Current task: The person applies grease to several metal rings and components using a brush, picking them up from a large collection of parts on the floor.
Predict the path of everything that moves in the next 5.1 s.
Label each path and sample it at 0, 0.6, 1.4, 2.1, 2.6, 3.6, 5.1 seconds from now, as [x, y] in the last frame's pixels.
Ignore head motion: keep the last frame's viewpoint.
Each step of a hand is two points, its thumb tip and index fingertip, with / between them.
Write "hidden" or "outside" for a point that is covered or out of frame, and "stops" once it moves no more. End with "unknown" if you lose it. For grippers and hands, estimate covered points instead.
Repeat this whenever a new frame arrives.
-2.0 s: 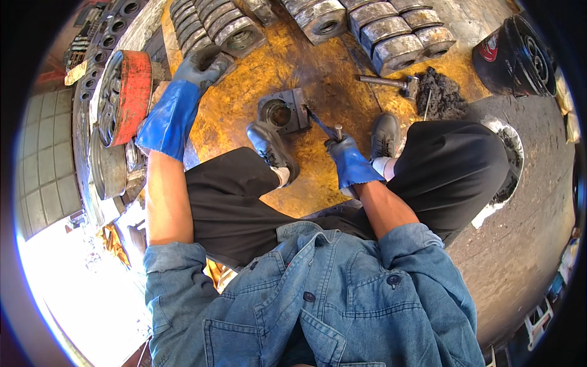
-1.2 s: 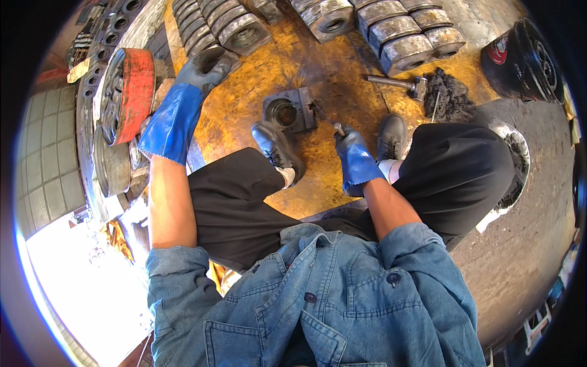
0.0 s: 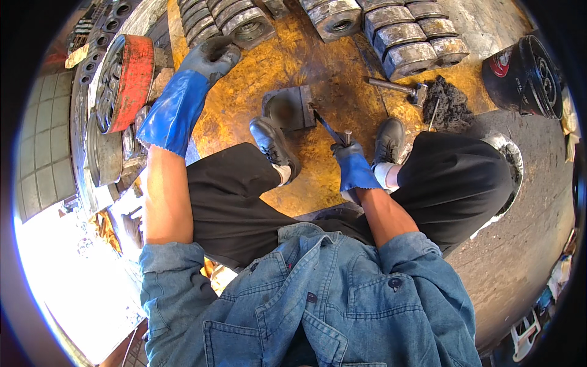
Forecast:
flat metal scraper with long bolt: [330, 130] [333, 122] [332, 91] [331, 86] [335, 75] [345, 116] hidden
left hand: [227, 59]/[231, 41] [236, 55]/[233, 40] [235, 53]/[230, 39] [241, 51]/[233, 37] [245, 42]/[234, 25] [221, 64]/[216, 62] [221, 61]/[217, 60]
right hand: [335, 145]/[336, 139] [345, 152]/[344, 148] [332, 118]/[335, 116] [342, 104]/[345, 104] [343, 84]/[349, 84] [350, 126]/[347, 121] unknown

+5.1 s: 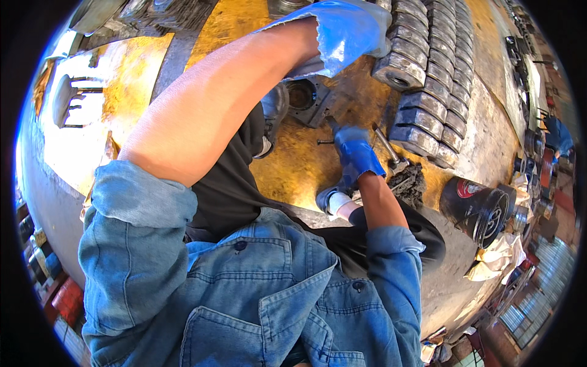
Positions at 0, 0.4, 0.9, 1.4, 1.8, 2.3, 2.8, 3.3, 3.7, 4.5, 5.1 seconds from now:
flat metal scraper with long bolt: hidden hidden hidden [370, 122] [448, 129] [446, 253] [387, 263] [392, 265] [364, 265] [381, 113] [338, 121]
left hand: [375, 48]/[361, 36] [374, 48]/[360, 39] [375, 47]/[361, 40] [375, 44]/[365, 38] [376, 44]/[375, 26] [336, 18]/[343, 5] [309, 4]/[319, 3] [310, 10]/[321, 8] [335, 27]/[344, 17] [380, 49]/[364, 34] [357, 30]/[363, 11]

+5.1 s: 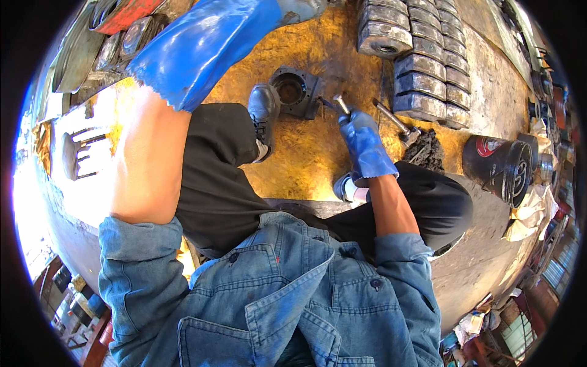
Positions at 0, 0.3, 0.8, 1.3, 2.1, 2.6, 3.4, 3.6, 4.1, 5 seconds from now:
flat metal scraper with long bolt: [332, 106] [329, 114] [334, 105] [333, 108] [335, 109] [341, 108] [339, 106] [341, 108] [336, 106] [323, 74]
left hand: [305, 10]/outside [308, 14]/outside [312, 16]/outside [310, 17]/outside [323, 22]/[323, 2] [332, 27]/[328, 5] [327, 27]/[338, 9] [324, 25]/[335, 8] [327, 30]/[332, 11] [334, 4]/outside
right hand: [343, 118]/[345, 113] [337, 126]/[336, 118] [341, 115]/[342, 109] [337, 120]/[338, 126] [342, 125]/[340, 127] [346, 121]/[342, 124] [345, 119]/[339, 122] [347, 118]/[341, 120] [345, 121]/[343, 124] [321, 81]/[322, 78]

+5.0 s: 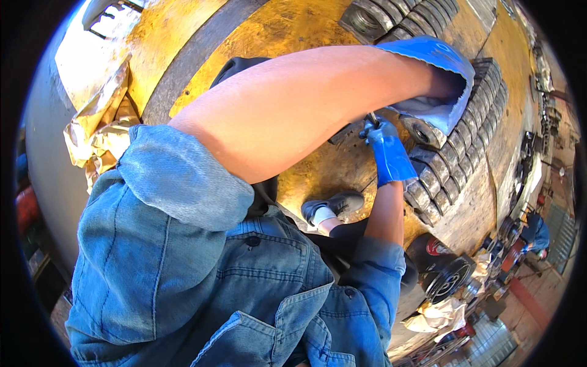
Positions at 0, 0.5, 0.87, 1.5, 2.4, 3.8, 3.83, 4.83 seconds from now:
flat metal scraper with long bolt: [371, 119] [365, 122] [360, 125] [352, 128] [490, 210] [337, 286] [338, 287] [355, 124]
dark metal bearing housing block: [341, 134] [341, 134] [341, 134] [341, 134] [341, 134] [334, 113] [335, 113] [329, 114]
left hand: [453, 114]/[447, 99] [454, 107]/[447, 93] [459, 105]/[452, 91] [454, 100]/[445, 85] [435, 89]/[439, 80] [321, 89]/[318, 93] [321, 90]/[318, 93] [293, 120]/[298, 113]
right hand: [366, 124]/[366, 121] [357, 123]/[360, 117] [353, 122]/[356, 117] [361, 132]/[357, 132] [483, 248]/[483, 241] [322, 288]/[333, 288] [324, 292]/[333, 291] [364, 139]/[353, 141]

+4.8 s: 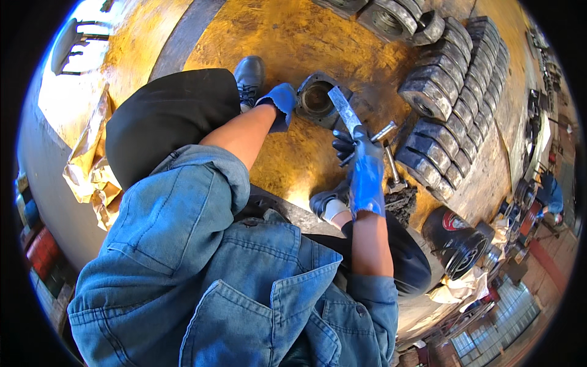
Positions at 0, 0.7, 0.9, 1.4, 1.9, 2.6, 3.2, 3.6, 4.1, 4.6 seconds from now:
flat metal scraper with long bolt: [347, 112] [335, 111] [339, 88] [342, 97] [337, 107] [323, 105] [316, 95] [331, 101] [335, 119] [405, 128]
dark metal bearing housing block: [321, 99] [328, 100] [326, 99] [325, 98] [325, 98] [325, 100] [325, 104] [325, 102] [326, 99] [338, 107]
left hand: [283, 114]/[288, 105] [300, 108]/[297, 105] [303, 112]/[299, 107] [304, 116]/[301, 106] [303, 114]/[299, 106] [300, 105]/[299, 103] [294, 96]/[301, 97] [293, 99]/[300, 98] [306, 97]/[314, 97] [316, 105]/[315, 104]
right hand: [359, 127]/[348, 130] [346, 111]/[344, 118] [351, 97]/[355, 100] [352, 105]/[358, 108] [347, 109]/[343, 116] [328, 108]/[324, 100] [325, 101]/[318, 95] [336, 105]/[327, 96] [345, 126]/[341, 130] [423, 150]/[416, 147]

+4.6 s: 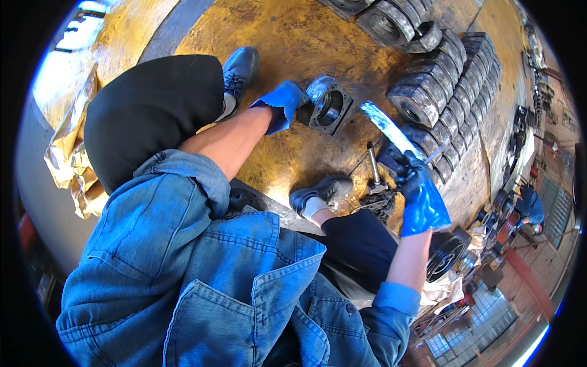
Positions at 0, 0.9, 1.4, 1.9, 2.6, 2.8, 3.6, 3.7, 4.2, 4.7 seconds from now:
flat metal scraper with long bolt: [393, 131] [470, 172] [476, 179] [471, 175] [483, 163] [475, 153] [337, 129] [339, 127] [341, 122] [339, 116]
dark metal bearing housing block: [327, 105] [348, 117] [343, 118] [349, 113] [345, 91] stops
left hand: [304, 101]/[303, 100] [341, 98]/[358, 81] [352, 104]/[360, 102] [340, 106]/[357, 87] [330, 70]/[349, 67] [323, 86]/[333, 62] [312, 142]/[307, 117] [311, 141]/[305, 116] [308, 141]/[301, 113] [318, 136]/[333, 112]
right hand: [408, 154]/[402, 150] [466, 201]/[459, 191] [470, 201]/[464, 191] [464, 198]/[457, 188] [474, 195]/[467, 181] [466, 188]/[460, 173] [344, 156]/[344, 140] [346, 153]/[346, 137] [347, 141]/[346, 129] [349, 129]/[348, 124]

